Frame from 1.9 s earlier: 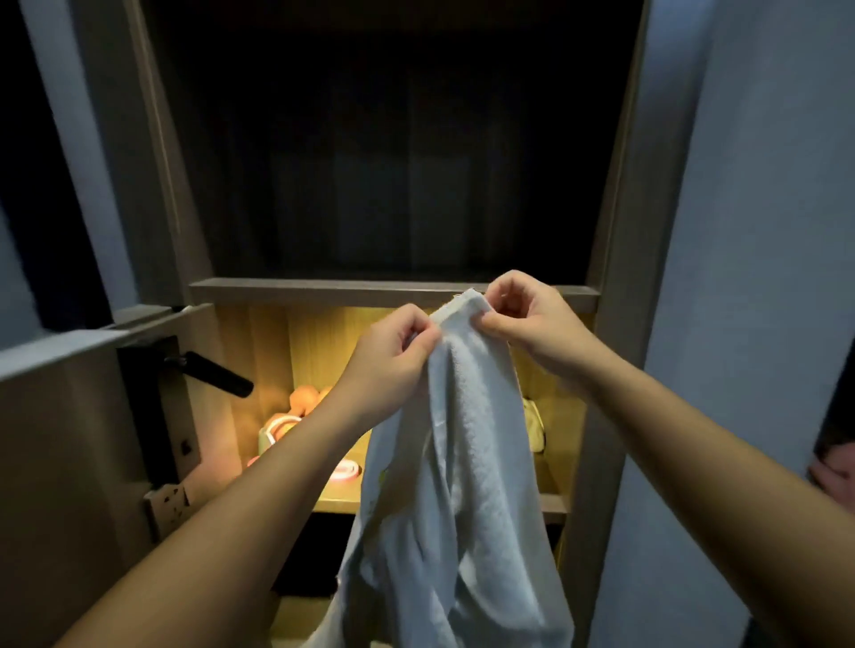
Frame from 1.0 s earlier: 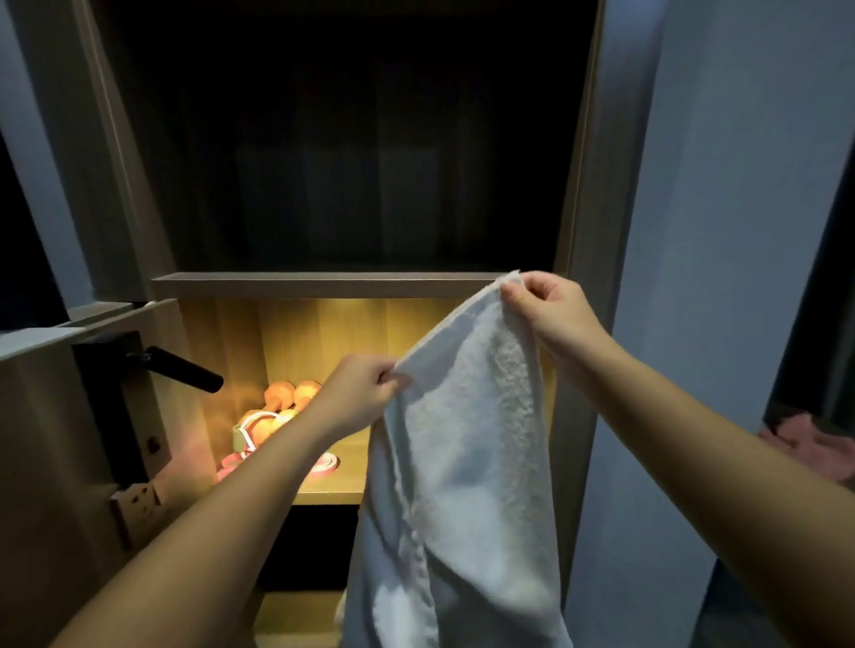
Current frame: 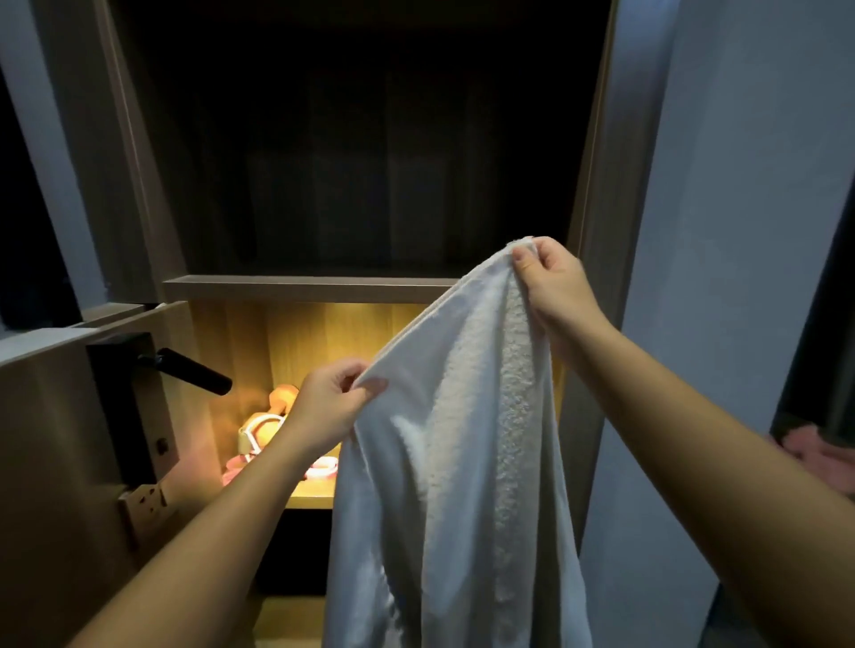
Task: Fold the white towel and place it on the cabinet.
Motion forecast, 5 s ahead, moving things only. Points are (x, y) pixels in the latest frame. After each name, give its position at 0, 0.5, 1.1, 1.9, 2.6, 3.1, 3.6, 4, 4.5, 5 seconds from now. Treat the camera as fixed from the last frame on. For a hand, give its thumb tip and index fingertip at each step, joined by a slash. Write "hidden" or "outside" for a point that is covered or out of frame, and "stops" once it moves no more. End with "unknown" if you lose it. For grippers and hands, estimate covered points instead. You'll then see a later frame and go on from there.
white towel: (457, 461) (459, 525) (508, 546) (468, 627) outside outside outside outside outside outside
left hand: (386, 375)/(392, 378) (409, 384)/(414, 404) (416, 498)/(407, 512) (454, 496)/(454, 483) outside outside outside outside outside outside
right hand: (516, 244)/(504, 260) (547, 311)/(535, 336) (567, 271)/(562, 293) (605, 349)/(612, 384) outside outside outside outside outside outside

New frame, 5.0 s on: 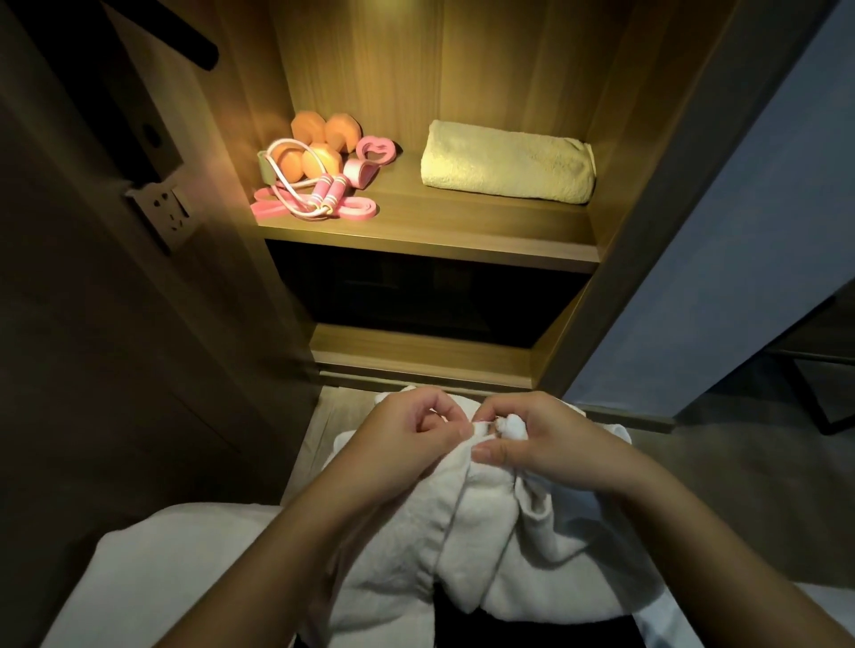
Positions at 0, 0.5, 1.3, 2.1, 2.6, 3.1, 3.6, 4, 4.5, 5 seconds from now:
white towel: (468, 521) (470, 495) (447, 482) (444, 494) (450, 474) (455, 482) (471, 467) (484, 470) (483, 469) (470, 456)
left hand: (471, 425)/(471, 430) (449, 464)/(446, 476) (388, 409)/(389, 434) (395, 428)/(403, 447) (368, 372)/(368, 398) (419, 410)/(415, 394) (393, 430)/(413, 435) (450, 496)/(450, 432) (414, 437)/(431, 416) (368, 379)/(360, 412)
right hand: (466, 447)/(465, 432) (499, 382)/(505, 378) (474, 444)/(462, 411) (461, 466)/(447, 459) (439, 429)/(492, 436) (437, 440)/(445, 419) (451, 396)/(471, 414) (462, 391)/(477, 408) (466, 391)/(480, 410) (467, 400)/(483, 414)

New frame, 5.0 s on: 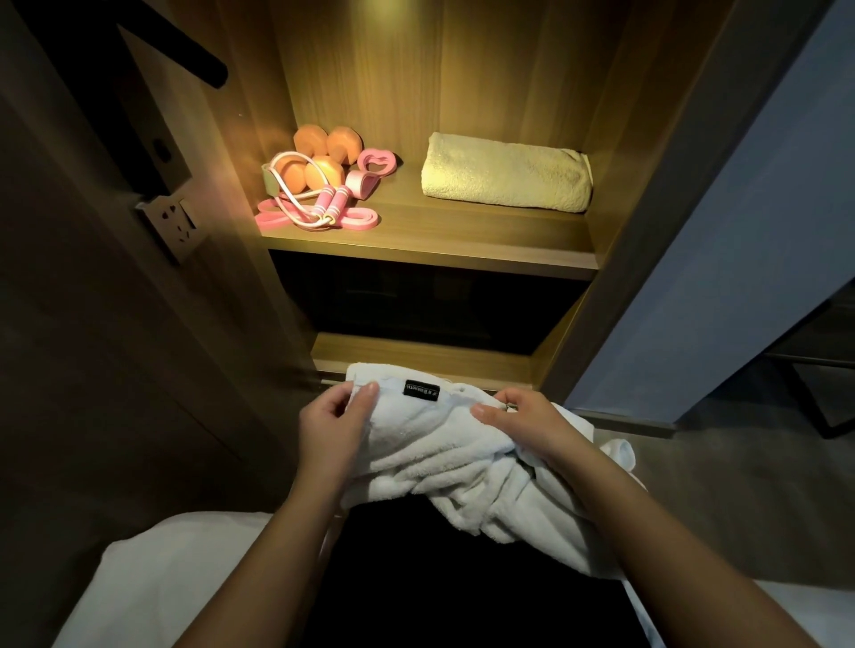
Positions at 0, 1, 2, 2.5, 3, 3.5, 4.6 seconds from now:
white towel: (474, 461) (476, 475) (486, 470) (483, 388) (462, 304) (456, 294) (491, 276)
left hand: (373, 385)/(365, 419) (379, 417)/(381, 389) (365, 404)/(361, 409) (293, 252)/(301, 260) (162, 144)/(175, 156) (122, 106)/(133, 122) outside/(459, 24)
right hand: (471, 406)/(486, 419) (472, 414)/(482, 424) (532, 421)/(526, 426) (677, 284)/(672, 292) (821, 173)/(802, 193) (812, 145)/(792, 167) (549, 296)/(548, 282)

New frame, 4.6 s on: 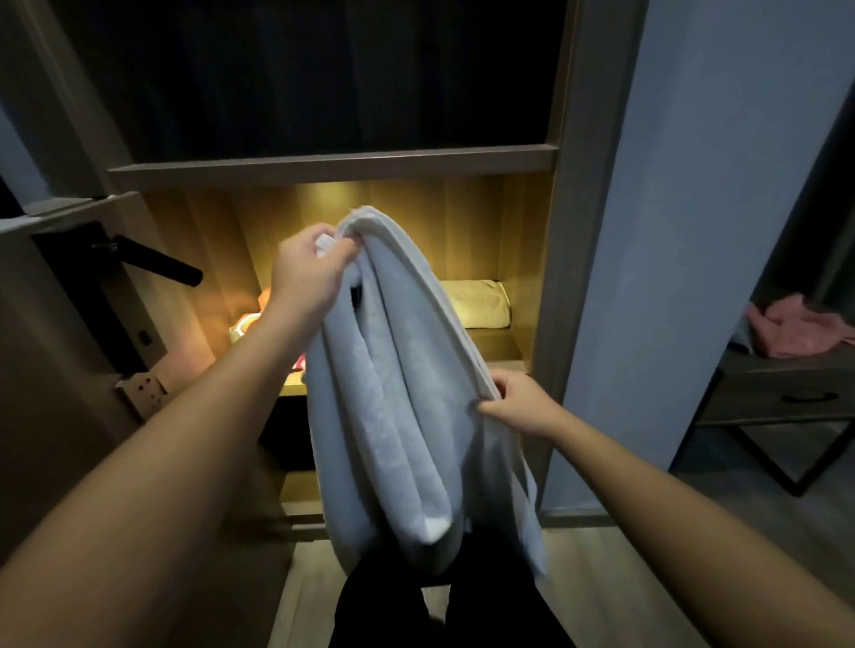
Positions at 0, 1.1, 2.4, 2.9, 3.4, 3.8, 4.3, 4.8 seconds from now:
white towel: (414, 401) (407, 453) (398, 450) (409, 453) (408, 435) (437, 425) (417, 461) (425, 463)
left hand: (356, 237)/(358, 250) (247, 295)/(252, 299) (405, 331)/(391, 345) (386, 316)/(390, 332) (386, 315)/(381, 311) (362, 438)/(352, 432) (255, 502)/(254, 521) (266, 545)/(264, 550)
right hand: (471, 407)/(467, 396) (614, 500)/(601, 493) (430, 337)/(414, 339) (427, 333)/(420, 352) (399, 324)/(397, 330) (475, 282)/(468, 290) (507, 290)/(505, 295) (504, 296)/(500, 300)

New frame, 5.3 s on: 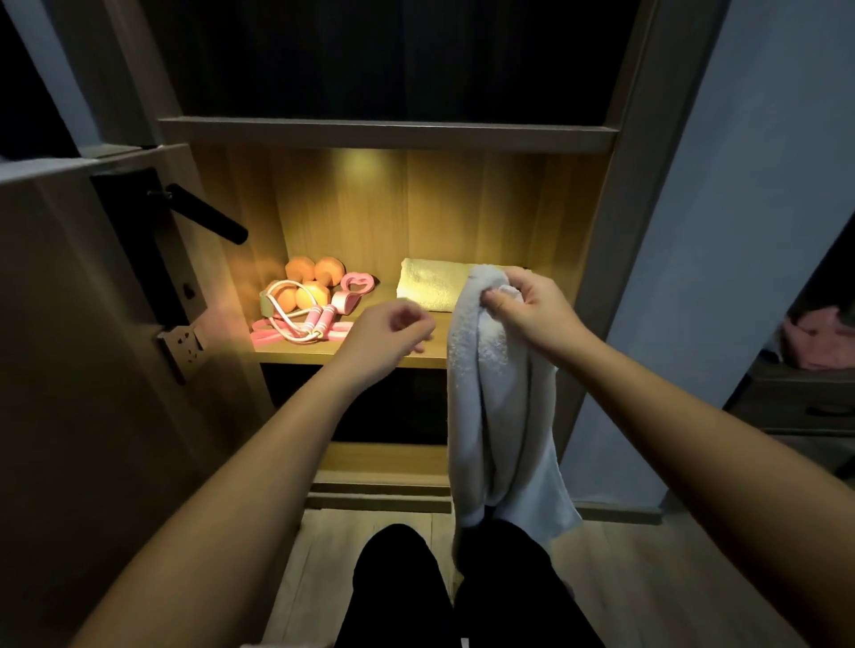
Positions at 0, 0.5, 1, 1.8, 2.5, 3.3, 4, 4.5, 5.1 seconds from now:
white towel: (502, 408) (493, 428) (457, 427) (445, 399) (440, 397) (456, 419) (452, 433) (465, 423) (437, 405)
left hand: (432, 318)/(434, 322) (487, 304)/(467, 311) (254, 296)/(241, 306) (177, 275)/(178, 283) (173, 268)/(176, 278) (232, 301)/(237, 303) (295, 285)/(294, 283) (327, 242)/(363, 261) (308, 275)/(317, 283)
right hand: (484, 290)/(476, 291) (484, 313)/(480, 319) (619, 333)/(634, 342) (687, 265)/(691, 280) (681, 265)/(686, 280) (655, 286)/(652, 291) (587, 274)/(584, 282) (558, 239)/(538, 249) (549, 264)/(548, 283)

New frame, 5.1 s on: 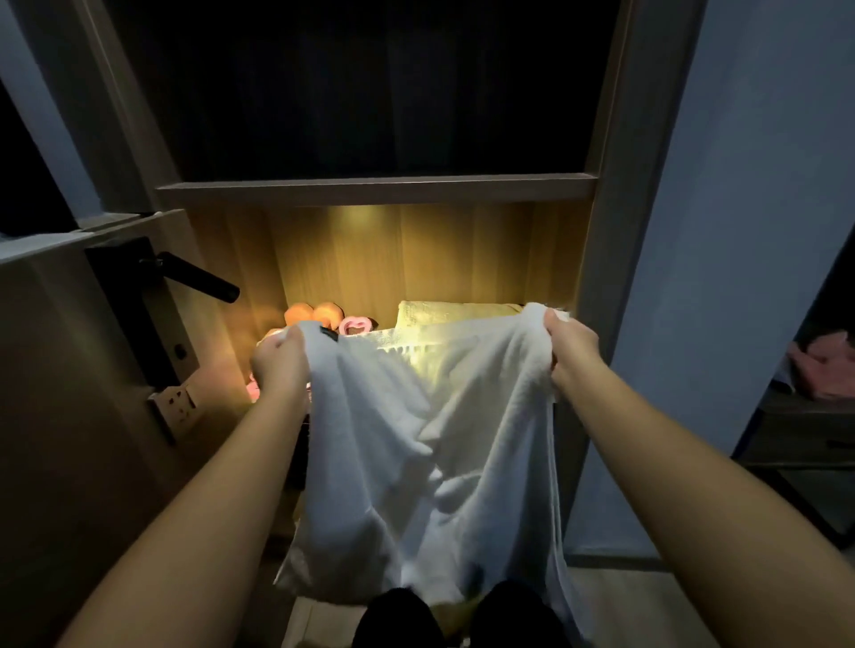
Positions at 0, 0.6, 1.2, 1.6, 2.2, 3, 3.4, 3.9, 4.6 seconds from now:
white towel: (430, 461) (443, 482) (449, 484) (448, 480) (454, 495) (456, 498) (444, 461) (453, 344) (425, 360)
left hand: (297, 331)/(306, 338) (423, 349)/(420, 348) (433, 355)/(432, 354) (438, 351)/(435, 346) (446, 367)/(446, 378) (441, 372)/(441, 379) (445, 320)/(435, 332) (412, 254)/(401, 257) (397, 227)/(388, 232)
right hand: (538, 310)/(539, 328) (435, 341)/(438, 342) (454, 361)/(443, 350) (452, 358)/(442, 347) (458, 373)/(453, 366) (462, 375)/(454, 379) (455, 341)/(460, 335) (485, 148)/(486, 152) (508, 162)/(498, 172)

